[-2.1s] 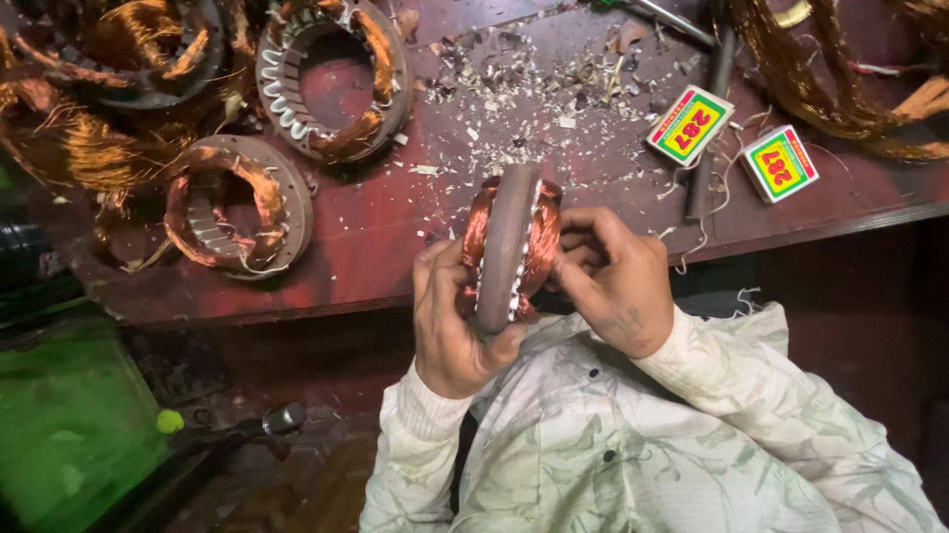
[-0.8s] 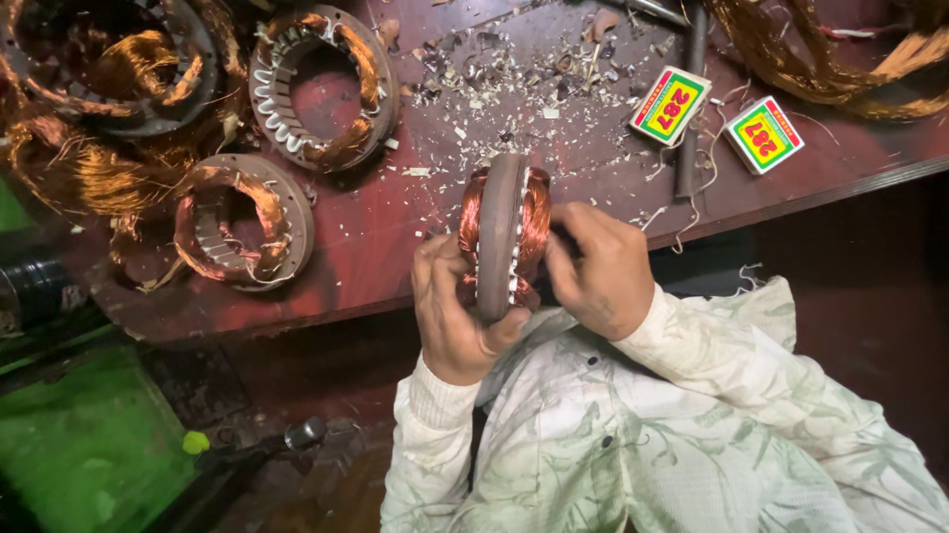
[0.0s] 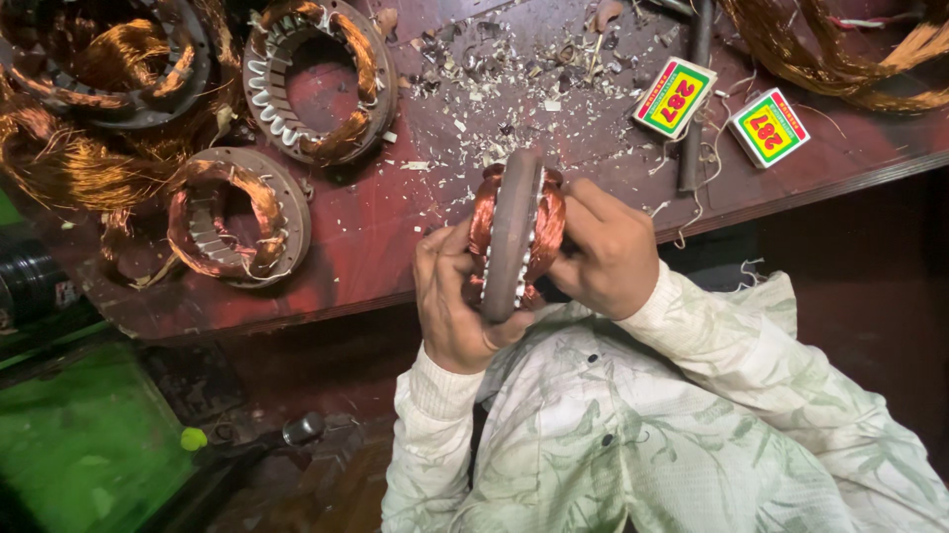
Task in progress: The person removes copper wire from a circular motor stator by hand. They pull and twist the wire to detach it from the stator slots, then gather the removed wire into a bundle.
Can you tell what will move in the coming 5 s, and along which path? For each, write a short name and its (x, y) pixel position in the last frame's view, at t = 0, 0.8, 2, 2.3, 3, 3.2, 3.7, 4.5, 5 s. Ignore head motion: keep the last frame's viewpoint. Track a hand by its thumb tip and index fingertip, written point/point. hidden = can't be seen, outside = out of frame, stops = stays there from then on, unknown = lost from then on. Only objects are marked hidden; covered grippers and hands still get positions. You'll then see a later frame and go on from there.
motor stator with shiny reddish copper coils: (516, 234) (502, 236) (486, 185) (486, 180) (460, 188) (454, 188) (462, 199) (503, 186) (500, 192)
left hand: (541, 321)/(470, 218) (529, 323)/(474, 232) (493, 214)/(475, 151) (504, 210)/(482, 148) (455, 227)/(416, 139) (436, 227)/(404, 145) (466, 230)/(409, 156) (534, 232)/(457, 152) (532, 232)/(459, 150)
right hand: (535, 241)/(543, 206) (548, 232)/(553, 204) (527, 189)/(531, 176) (529, 193)/(526, 171) (513, 193)/(543, 174) (517, 191)/(554, 171) (520, 204)/(520, 185) (537, 201)/(549, 162) (596, 197)/(607, 179)

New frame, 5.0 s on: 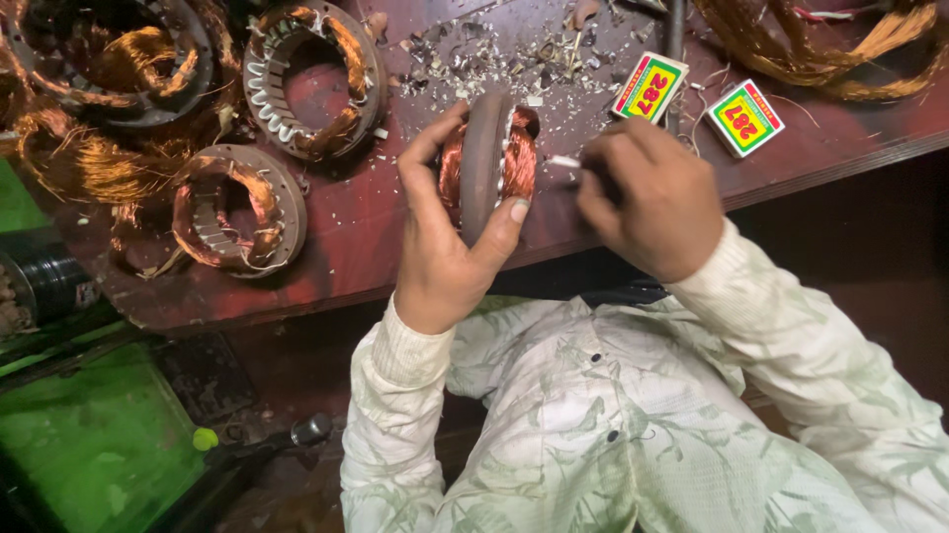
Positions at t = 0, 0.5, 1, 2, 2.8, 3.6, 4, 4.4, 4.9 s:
motor stator with shiny reddish copper coils: (488, 166) (475, 224) (457, 199) (472, 201) (480, 191) (476, 188) (485, 186) (473, 189) (472, 185)
small white slot wedge: (564, 161) (585, 110) stops
left hand: (519, 204)/(448, 127) (466, 287)/(391, 201) (425, 254)/(416, 216) (478, 272)/(448, 201) (490, 244)/(451, 192) (489, 241)/(448, 191) (500, 233)/(449, 189) (487, 238)/(440, 200) (488, 233)/(435, 196)
right hand: (585, 174)/(594, 154) (568, 231)/(568, 208) (509, 240)/(502, 209) (532, 214)/(521, 186) (546, 200)/(540, 176) (504, 213)/(515, 191) (511, 224)/(514, 189) (533, 211)/(531, 191) (509, 212)/(519, 188)

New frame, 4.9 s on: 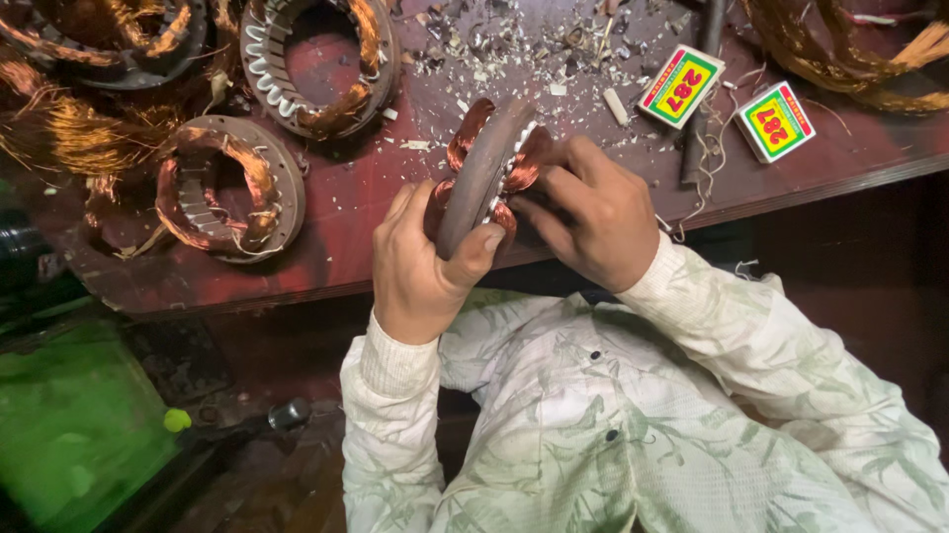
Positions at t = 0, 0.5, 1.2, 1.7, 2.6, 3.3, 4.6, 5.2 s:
motor stator with shiny reddish copper coils: (488, 178) (501, 176) (489, 173) (494, 175) (496, 173) (470, 171) (477, 186) (472, 186)
small white slot wedge: hidden hidden hidden hidden (545, 191) hidden (630, 126) (630, 126)
left hand: (507, 232)/(446, 187) (522, 232)/(459, 191) (516, 222)/(443, 199) (521, 222)/(454, 196) (521, 219)/(448, 196) (469, 164)/(387, 108) (488, 167)/(443, 126) (485, 172)/(437, 117)
right hand: (522, 208)/(536, 183) (538, 211)/(530, 178) (521, 208)/(524, 174) (522, 213)/(519, 159) (566, 208)/(587, 193) (540, 158)/(556, 111) (519, 184)/(539, 171) (512, 194)/(520, 162)

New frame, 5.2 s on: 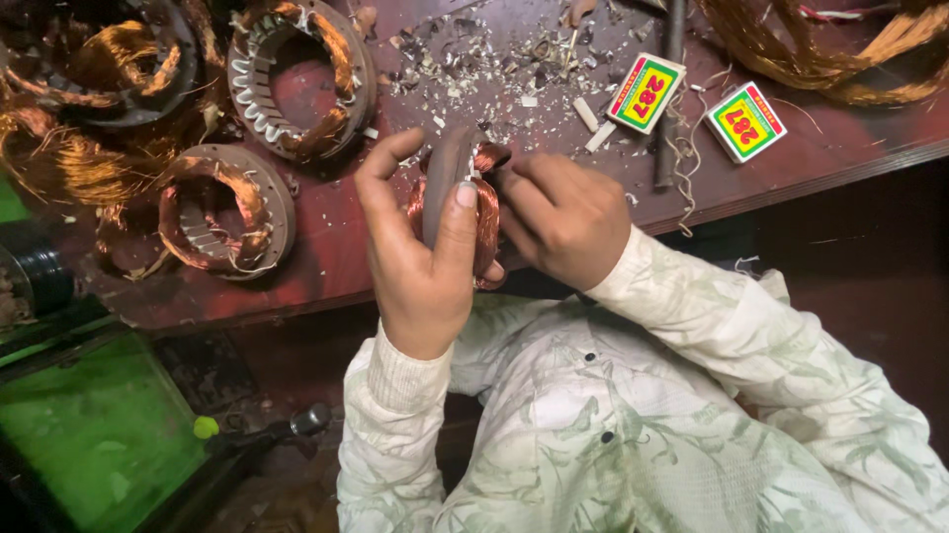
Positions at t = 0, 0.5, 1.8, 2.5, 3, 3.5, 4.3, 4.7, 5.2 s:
motor stator with shiny reddish copper coils: (457, 201) (460, 204) (453, 210) (482, 220) (513, 190) (530, 179) (485, 217) (474, 239) (452, 234)
left hand: (464, 189)/(419, 139) (466, 193)/(420, 143) (446, 211)/(404, 160) (457, 290)/(405, 188) (491, 235)/(423, 194) (489, 209)/(431, 181) (467, 217)/(440, 200) (463, 231)/(442, 214) (463, 201)/(433, 183)
right hand: (499, 207)/(504, 176) (520, 219)/(503, 189) (489, 230)/(489, 194) (509, 346)/(521, 252) (577, 274)/(561, 176) (565, 266)/(589, 180) (496, 304)/(528, 240) (497, 311)/(515, 264) (522, 299)/(526, 251)

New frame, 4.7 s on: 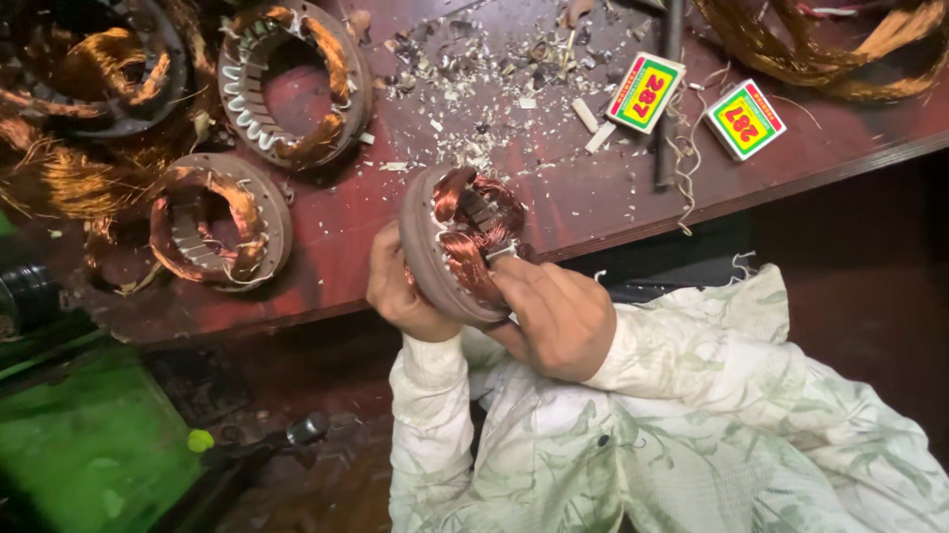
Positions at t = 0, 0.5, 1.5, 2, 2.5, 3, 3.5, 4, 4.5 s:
motor stator with shiny reddish copper coils: (463, 244) (441, 240) (456, 241) (459, 236) (463, 236) (465, 233) (477, 222) (476, 213) (470, 215)
left hand: (452, 236)/(430, 220) (450, 206)/(420, 189) (442, 220)/(429, 193) (455, 221)/(442, 197) (452, 218)/(434, 188) (454, 200)/(415, 176) (465, 189)/(450, 132) stops
right hand: (489, 316)/(504, 269) (511, 305)/(514, 257) (500, 186)/(493, 165) (499, 211)/(494, 191) (501, 195)/(518, 178) (502, 194)/(498, 164) (509, 209)/(520, 175) (520, 187)/(532, 164) (513, 203)/(520, 171)

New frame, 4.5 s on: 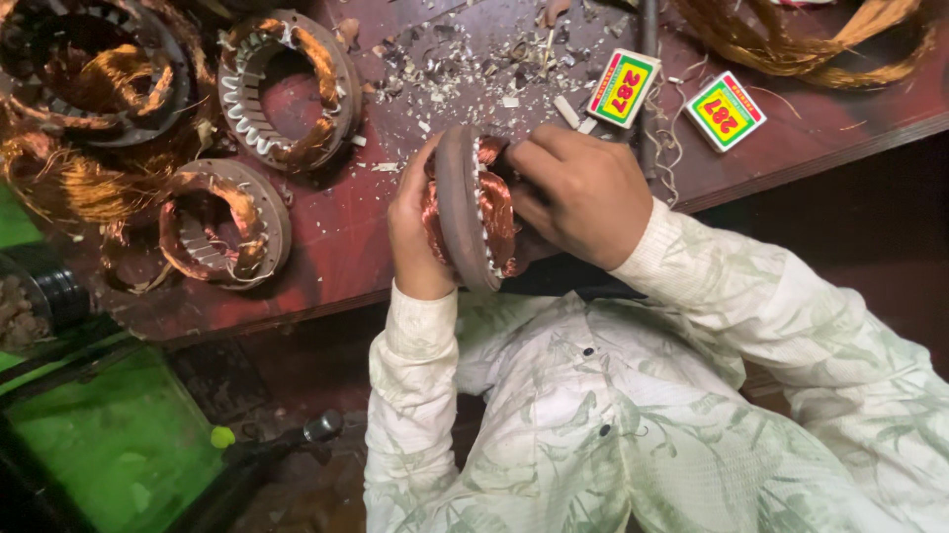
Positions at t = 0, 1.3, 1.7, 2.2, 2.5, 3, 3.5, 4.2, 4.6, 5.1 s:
motor stator with shiny reddish copper coils: (469, 209) (457, 210) (458, 214) (462, 199) (491, 178) (465, 178) (482, 161) (485, 149) (520, 174) (513, 168)
left hand: (468, 183)/(446, 131) (445, 186)/(428, 148) (446, 188)/(422, 147) (489, 207)/(394, 170) (442, 254)/(367, 224) (474, 208)/(392, 132) (521, 190)/(428, 106) (513, 162)/(412, 95) (565, 228)/(524, 118) (544, 247)/(534, 164)
right hand: (510, 196)/(515, 163) (506, 186)/(507, 155) (518, 189)/(518, 166) (493, 269)/(493, 191) (553, 176)/(491, 129) (538, 224)/(544, 185) (540, 196)/(547, 164) (557, 230)/(522, 201) (630, 133)/(628, 81) (534, 257)/(538, 219)

